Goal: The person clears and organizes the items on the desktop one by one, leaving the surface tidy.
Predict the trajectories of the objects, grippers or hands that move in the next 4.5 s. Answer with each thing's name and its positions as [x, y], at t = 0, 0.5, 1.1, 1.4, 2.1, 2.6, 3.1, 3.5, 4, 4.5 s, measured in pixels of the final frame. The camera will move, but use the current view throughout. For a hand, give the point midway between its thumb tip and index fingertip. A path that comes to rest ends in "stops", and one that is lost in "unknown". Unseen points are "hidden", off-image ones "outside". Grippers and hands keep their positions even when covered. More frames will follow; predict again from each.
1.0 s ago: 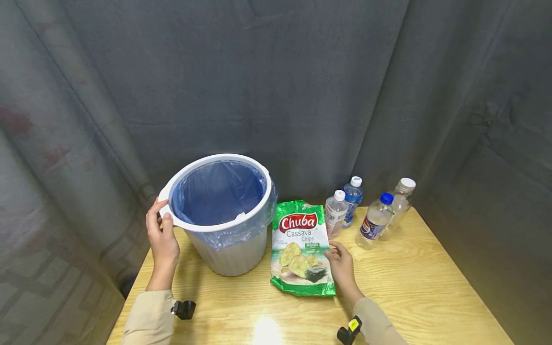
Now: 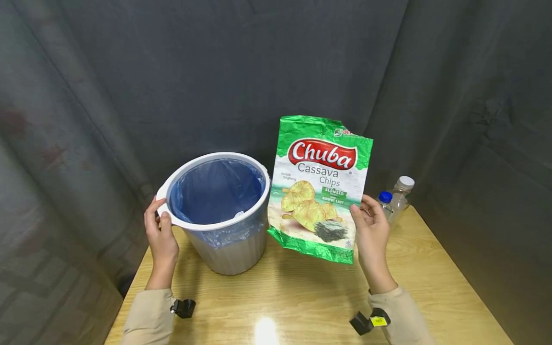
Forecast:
green Chuba cassava chips bag: [318, 188] [323, 187] [335, 191] [338, 186] [323, 182] [330, 208] [332, 253] stops
left hand: [163, 208] [201, 229] [239, 257] [253, 263] [254, 264] [256, 266] [248, 264] stops
right hand: [360, 202] [359, 200] [360, 198] [361, 197] [346, 195] [348, 211] [377, 216] [395, 223] [411, 227] [419, 229]

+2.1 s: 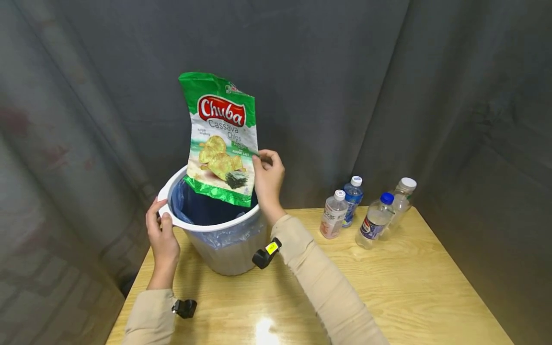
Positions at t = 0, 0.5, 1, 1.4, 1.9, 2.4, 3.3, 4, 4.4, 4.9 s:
green Chuba cassava chips bag: [222, 140] [231, 164] [229, 203] stops
peach tea bottle with pink and white label: [334, 216] [334, 216] [334, 216] [334, 216] [334, 216] [334, 216] [331, 218] [324, 201] [316, 191] [291, 177]
right hand: [258, 154] [260, 169] [277, 174] [295, 181] [329, 187] [347, 191] [344, 194] [347, 172] [357, 157] [345, 143]

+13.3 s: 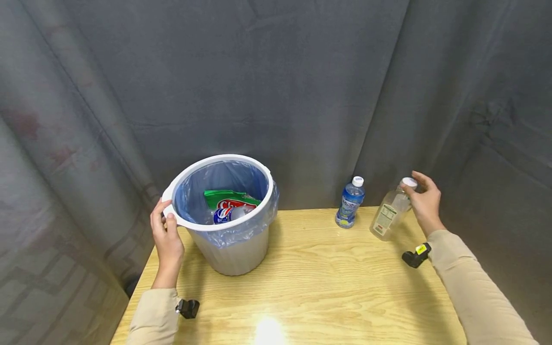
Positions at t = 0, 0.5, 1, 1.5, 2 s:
clear bottle with pale green label and white cap: [392, 209] [397, 209] [401, 211] [388, 211] [354, 207]
right hand: [415, 178] [420, 184] [444, 182] [435, 174] [408, 166]

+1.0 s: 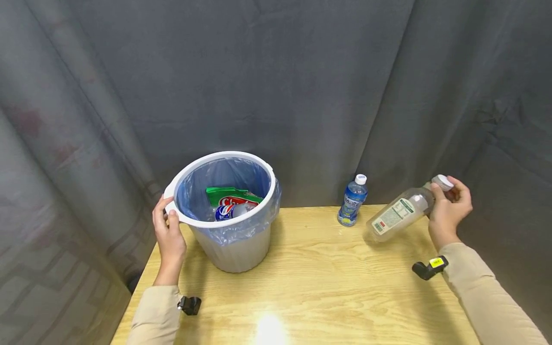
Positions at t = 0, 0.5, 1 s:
clear bottle with pale green label and white cap: [406, 209] [395, 207] [367, 201]
right hand: [448, 180] [440, 172] [413, 164]

